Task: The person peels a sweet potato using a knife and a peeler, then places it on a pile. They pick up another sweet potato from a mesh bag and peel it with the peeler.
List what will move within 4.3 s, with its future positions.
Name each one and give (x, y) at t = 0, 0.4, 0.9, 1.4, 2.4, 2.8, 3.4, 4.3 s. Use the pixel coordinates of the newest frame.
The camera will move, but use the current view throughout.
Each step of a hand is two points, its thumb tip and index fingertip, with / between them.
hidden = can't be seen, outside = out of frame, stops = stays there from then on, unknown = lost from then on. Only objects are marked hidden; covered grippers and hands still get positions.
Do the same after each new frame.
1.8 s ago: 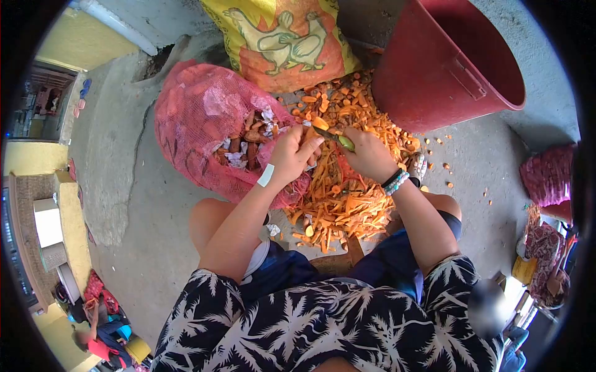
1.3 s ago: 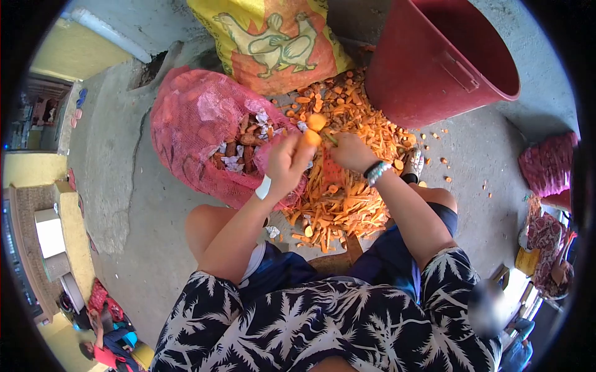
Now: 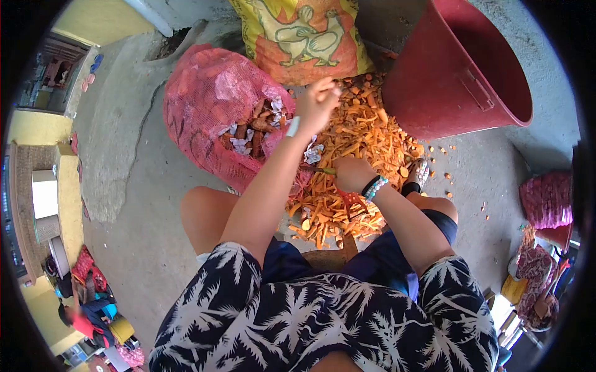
green-handled knife: (319, 170) (340, 158) (343, 143) (337, 144) (357, 145) (376, 162) (371, 150) (375, 153)
orange plastic peeler: (350, 200) (363, 190) (359, 170) (352, 168) (375, 178) (373, 193) (370, 181) (359, 186)
long sweet potato: hidden hidden hidden hidden (281, 126) (327, 161) (325, 150) (310, 120)
left hand: (339, 90)/(329, 79) (269, 151)/(265, 155) (210, 103)/(207, 107) (222, 84)/(217, 84) (274, 135)/(281, 137) (326, 191)/(318, 169) (330, 166)/(321, 145) (319, 124)/(316, 112)
right hand: (339, 180)/(344, 177) (351, 166)/(356, 161) (351, 149)/(356, 146) (346, 150)/(350, 145) (367, 153)/(368, 150) (363, 168)/(370, 166) (361, 164)/(369, 161) (356, 158)/(350, 142)

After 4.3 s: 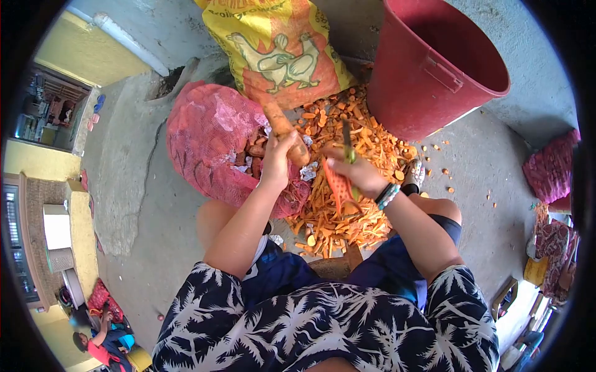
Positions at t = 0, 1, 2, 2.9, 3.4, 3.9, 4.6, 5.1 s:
green-handled knife: (349, 153) (339, 156) (338, 157) (361, 131) (397, 95) (365, 101) (352, 112) (352, 125)
orange plastic peeler: (339, 186) (329, 186) (329, 187) (326, 137) (370, 90) (340, 108) (326, 123) (324, 130)
long sweet potato: (285, 133) (297, 136) (308, 150) (296, 143) (302, 150) (307, 150) (310, 145) (297, 137)
left hand: (291, 134)/(290, 126) (290, 143)/(288, 130) (315, 161)/(308, 145) (284, 130)/(301, 129) (293, 138)/(307, 140) (293, 138)/(307, 141) (298, 136)/(310, 140) (287, 133)/(301, 132)
right hand: (331, 160)/(325, 147) (326, 156)/(329, 154) (320, 169)/(318, 165) (335, 132)/(339, 125) (375, 87)/(381, 86) (342, 104)/(352, 98) (327, 122)/(334, 115) (325, 129)/(334, 120)

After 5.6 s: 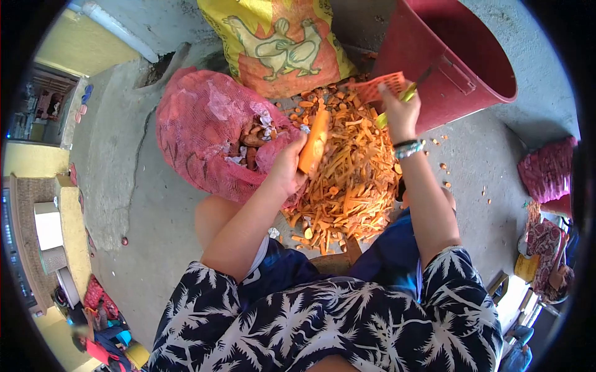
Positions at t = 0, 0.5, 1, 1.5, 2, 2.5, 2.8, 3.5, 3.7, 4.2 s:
green-handled knife: (408, 93) (380, 101) (360, 120) (402, 90) (386, 102) (383, 101) (368, 113) (384, 101) (396, 98) (411, 96)
orange plastic peeler: (378, 88) (354, 103) (331, 129) (380, 87) (358, 101) (356, 102) (337, 121) (359, 101) (370, 94) (384, 90)
left hand: (303, 131)/(323, 138) (303, 137)/(318, 140) (288, 127)/(315, 135) (297, 130)/(303, 151) (303, 130)/(303, 131) (290, 126)/(313, 142) (321, 156)/(323, 148) (318, 173)/(320, 149) (310, 163)/(312, 148) (309, 162)/(316, 148)
right hand: (382, 85)/(391, 84) (354, 100)/(365, 91) (332, 126)/(340, 105) (382, 84)/(392, 80) (360, 99)/(368, 92) (356, 99)/(367, 87) (339, 118)/(345, 104) (362, 99)/(370, 91) (371, 93)/(379, 89) (387, 85)/(395, 85)

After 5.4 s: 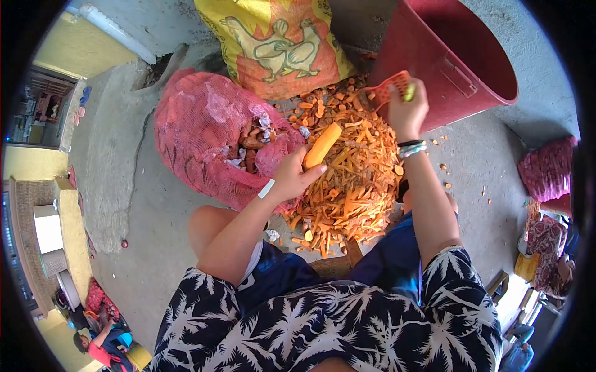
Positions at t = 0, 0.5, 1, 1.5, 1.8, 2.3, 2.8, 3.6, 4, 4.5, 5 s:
green-handled knife: (410, 91) (407, 94) (397, 97) (361, 116) (369, 113) (424, 161) (406, 189) (401, 165) (380, 199) (425, 176) (420, 193)
orange plastic peeler: (386, 89) (383, 92) (372, 96) (351, 129) (357, 129) (392, 164) (378, 187) (383, 169) (352, 204) (402, 172) (390, 186)
long sweet potato: (320, 147) (317, 145) (307, 172) (313, 153) (306, 160) (298, 189) (327, 230) (326, 225) (318, 224) (320, 236) (325, 235)
left hand: (323, 168)/(317, 152) (314, 158)/(304, 143) (295, 181)/(289, 172) (306, 162)/(308, 158) (301, 177)/(300, 177) (297, 207)/(298, 188) (333, 247)/(330, 237) (317, 241)/(309, 228) (320, 237)/(310, 226) (324, 254)/(321, 238) (322, 244)/(326, 238)
right hand: (390, 84)/(401, 81) (388, 88)/(399, 81) (374, 93)/(382, 91) (353, 129)/(361, 114) (362, 127)/(369, 111) (396, 162)/(403, 151) (379, 187)/(393, 174) (383, 170)/(393, 160) (355, 204)/(366, 189) (403, 166)/(413, 165) (392, 188)/(402, 181)

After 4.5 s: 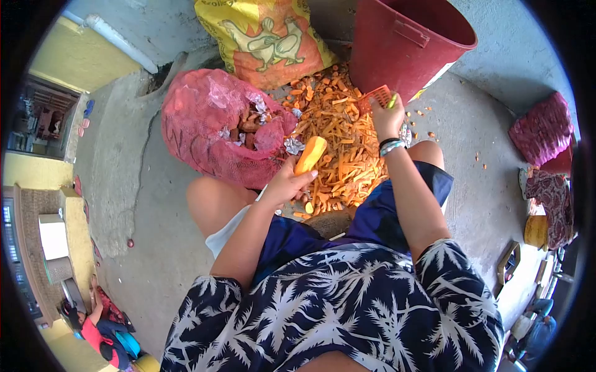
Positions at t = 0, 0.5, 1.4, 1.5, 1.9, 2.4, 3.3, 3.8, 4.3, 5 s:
green-handled knife: (392, 100) (390, 111) (352, 127) (350, 129) (411, 108) (373, 114) (399, 102) (415, 88) (394, 89) (353, 77)
orange plastic peeler: (372, 100) (362, 109) (329, 130) (327, 132) (388, 100) (345, 112) (378, 93) (396, 70) (380, 71) (334, 75)
long sweet potato: (309, 157) (313, 154) (306, 153) (305, 154) (300, 147) (308, 152) (312, 145) (297, 93) outside hidden
left hand: (315, 173)/(312, 165) (310, 161)/(315, 162) (302, 167)/(301, 155) (303, 167)/(300, 154) (304, 156)/(298, 156) (300, 143)/(316, 152) (299, 139)/(318, 155) (302, 104)/(297, 97) (282, 30)/(279, 31) (203, 106)/(200, 104)
right hand: (371, 95)/(380, 94) (363, 108)/(372, 104) (328, 130)/(336, 125) (328, 132)/(335, 126) (388, 98)/(399, 97) (352, 107)/(361, 101) (382, 89)/(389, 88) (403, 70)/(408, 72) (387, 72)/(392, 73) (340, 71)/(342, 70)

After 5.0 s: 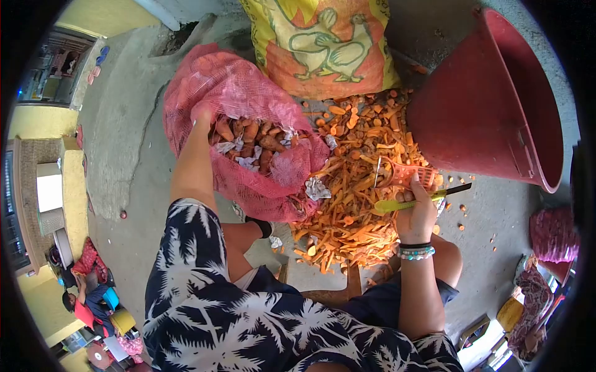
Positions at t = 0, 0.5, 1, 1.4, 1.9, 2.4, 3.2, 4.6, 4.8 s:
green-handled knife: (428, 197) (427, 197) (428, 200) (442, 220) (435, 245) (430, 237) (401, 252) (448, 215) (428, 245)
orange plastic peeler: (406, 175) (406, 178) (407, 182) (422, 197) (412, 228) (400, 227) (362, 244) (422, 201) (392, 233)
stubby thick sweet potato: hidden hidden hidden (295, 191) (315, 275) (338, 244) (324, 217) (332, 249) (321, 228)
left hand: (213, 111)/(210, 106) (226, 144)/(223, 136) (228, 148)/(228, 136) (293, 210)/(293, 177) (306, 291)/(303, 253) (335, 262)/(344, 227) (309, 200)/(329, 196) (332, 231)/(347, 232) (313, 209)/(333, 210)
right hand: (417, 176)/(420, 174) (416, 178)/(421, 179) (419, 182)/(424, 181) (433, 198)/(438, 201) (423, 230)/(429, 227) (412, 227)/(416, 220) (370, 246)/(383, 231) (424, 201)/(436, 195) (399, 236)/(408, 226)

